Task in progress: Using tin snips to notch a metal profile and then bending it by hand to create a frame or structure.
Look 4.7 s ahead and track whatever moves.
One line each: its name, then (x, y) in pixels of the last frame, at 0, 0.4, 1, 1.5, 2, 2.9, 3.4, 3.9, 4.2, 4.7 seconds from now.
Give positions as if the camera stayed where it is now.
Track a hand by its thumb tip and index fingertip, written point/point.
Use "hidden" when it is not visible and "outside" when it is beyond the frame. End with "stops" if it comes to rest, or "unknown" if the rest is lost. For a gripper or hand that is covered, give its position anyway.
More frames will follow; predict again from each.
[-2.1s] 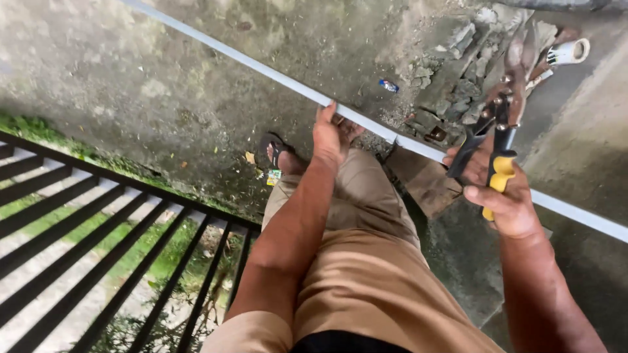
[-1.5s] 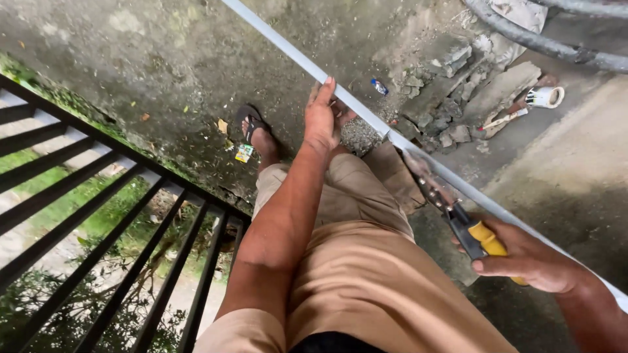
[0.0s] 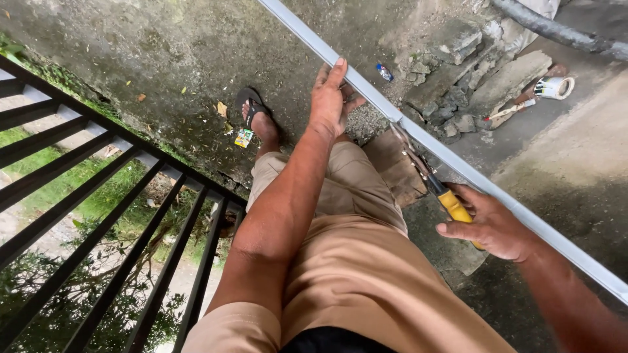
yellow-handled tin snips: (432, 181) (429, 181) (426, 182) (427, 184) (440, 202) (437, 185) (436, 185) (433, 178) (433, 184) (434, 196)
left hand: (343, 62)/(340, 59) (343, 62)/(336, 60) (343, 63)/(341, 62) (342, 68)/(339, 64) (341, 70)/(336, 63) (341, 67)/(338, 64) (341, 67)/(336, 61) (363, 93)/(372, 100) (392, 119)/(393, 123) (389, 122)/(392, 120)
right hand: (440, 229)/(434, 184) (433, 228)/(442, 182) (431, 229)/(429, 182) (438, 236)/(429, 219) (457, 254)/(438, 231) (451, 234)/(440, 216) (448, 238)/(443, 224) (448, 229)/(437, 205) (438, 231)/(437, 192) (439, 246)/(436, 203)

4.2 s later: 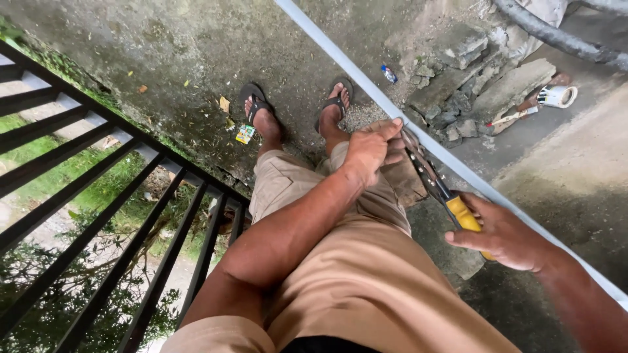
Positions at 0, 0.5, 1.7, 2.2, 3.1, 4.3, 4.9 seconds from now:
yellow-handled tin snips: (442, 189) (442, 202) (393, 190) (396, 165) (391, 166) (413, 239) (454, 211)
long grey metal profile: (405, 122) (410, 128) (412, 117) (417, 114) (419, 113) (417, 112) (406, 120)
left hand: (403, 123)/(403, 126) (399, 126)/(402, 124) (382, 74)/(368, 79) (392, 61)/(370, 70) (395, 61)/(373, 73) (390, 70)/(373, 74) (374, 83)/(367, 82)
right hand: (447, 237)/(445, 197) (446, 252)/(443, 208) (373, 230)/(403, 195) (373, 200)/(420, 174) (368, 196)/(415, 171) (413, 318)/(379, 284) (466, 261)/(449, 243)

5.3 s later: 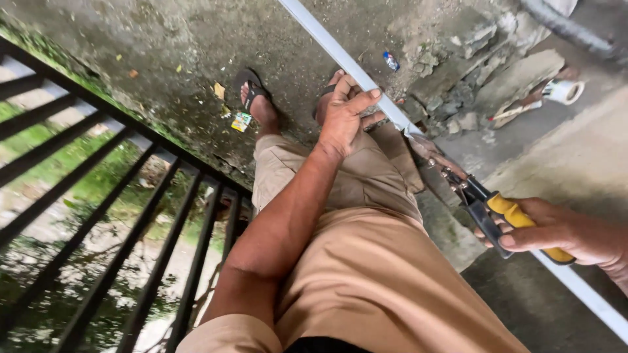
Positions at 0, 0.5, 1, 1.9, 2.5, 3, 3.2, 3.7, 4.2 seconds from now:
yellow-handled tin snips: (473, 191) (483, 179) (472, 178) (463, 172) stops
long grey metal profile: (407, 127) (411, 124) (410, 124) (408, 122) (407, 119) stops
left hand: (378, 94)/(366, 90) (382, 87)/(371, 81) stops
right hand: (507, 243)/(483, 232) (526, 232)/(488, 213) (508, 228)/(479, 211) (490, 221)/(470, 211) (478, 227)/(474, 216) (480, 229)/(475, 214) (481, 230)/(474, 215) (484, 227)/(479, 220) (478, 229)/(468, 210)

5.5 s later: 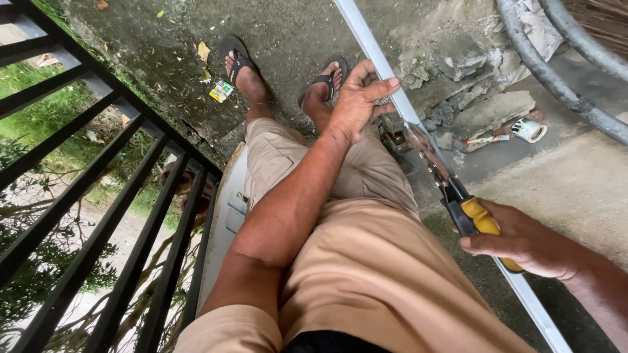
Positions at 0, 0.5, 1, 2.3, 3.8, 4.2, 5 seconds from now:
yellow-handled tin snips: (453, 189) (453, 188) (458, 187) (466, 180) (458, 177) (450, 180) (458, 192)
left hand: (396, 84)/(387, 73) (397, 84)/(387, 73) (400, 84)/(390, 70) (398, 83)/(389, 73) (396, 85)/(391, 67) (392, 86)/(387, 71) (411, 93)/(401, 102)
right hand: (462, 246)/(449, 225) (460, 243)/(454, 230) (465, 242)/(455, 221) (491, 231)/(467, 203) (486, 222)/(456, 202) (468, 233)/(456, 219) (475, 247)/(455, 217)

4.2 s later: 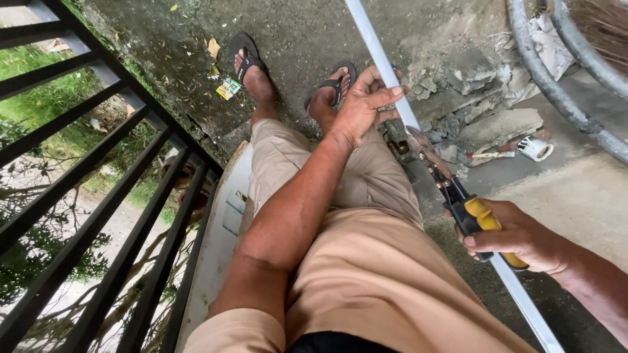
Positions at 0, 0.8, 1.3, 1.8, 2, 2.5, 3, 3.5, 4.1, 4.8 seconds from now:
yellow-handled tin snips: (454, 191) (462, 204) (467, 208) (463, 198) (465, 193) (461, 190) (458, 189) (450, 193) (445, 192) (412, 213)
long grey metal profile: (412, 126) (423, 128) (424, 131) (422, 126) (421, 125) (418, 123) (416, 122) (416, 121) (410, 125) (422, 131)
left hand: (401, 92)/(397, 76) (420, 100)/(409, 109) (416, 123)/(411, 109) (411, 125)/(413, 106) (410, 124)/(410, 104) (408, 120)/(409, 103) (407, 118)/(408, 107) (407, 110)/(407, 104) (395, 81)/(399, 88) (412, 76)/(396, 83)
right hand: (471, 247)/(458, 232) (477, 262)/(457, 230) (480, 267)/(459, 251) (484, 254)/(464, 229) (487, 247)/(461, 229) (484, 241)/(462, 219) (479, 239)/(458, 215) (450, 245)/(441, 236) (442, 246)/(443, 213) (394, 261)/(425, 220)

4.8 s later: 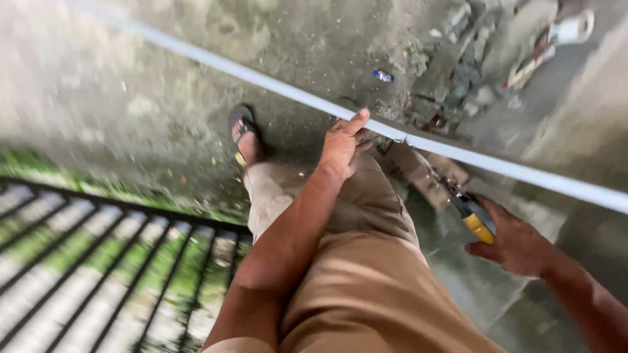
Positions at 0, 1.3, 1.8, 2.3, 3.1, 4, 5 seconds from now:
yellow-handled tin snips: (456, 198) (356, 181) (336, 188) (321, 184) (355, 231) (499, 171) (475, 177)
long grey metal profile: (406, 138) (403, 132) (400, 133) (394, 134) (408, 131) (411, 135) (413, 125)
left hand: (366, 112)/(361, 122) (371, 102)/(364, 114) (367, 102)/(362, 114) (361, 102)/(360, 118) (392, 139)/(393, 132) (400, 145)/(391, 141) (383, 111)/(387, 118)
right hand: (469, 249)/(474, 195) (329, 197)/(379, 200) (300, 195)/(337, 192) (279, 200)/(300, 184) (311, 248)/(340, 228) (488, 234)/(493, 186) (504, 220)/(490, 204)

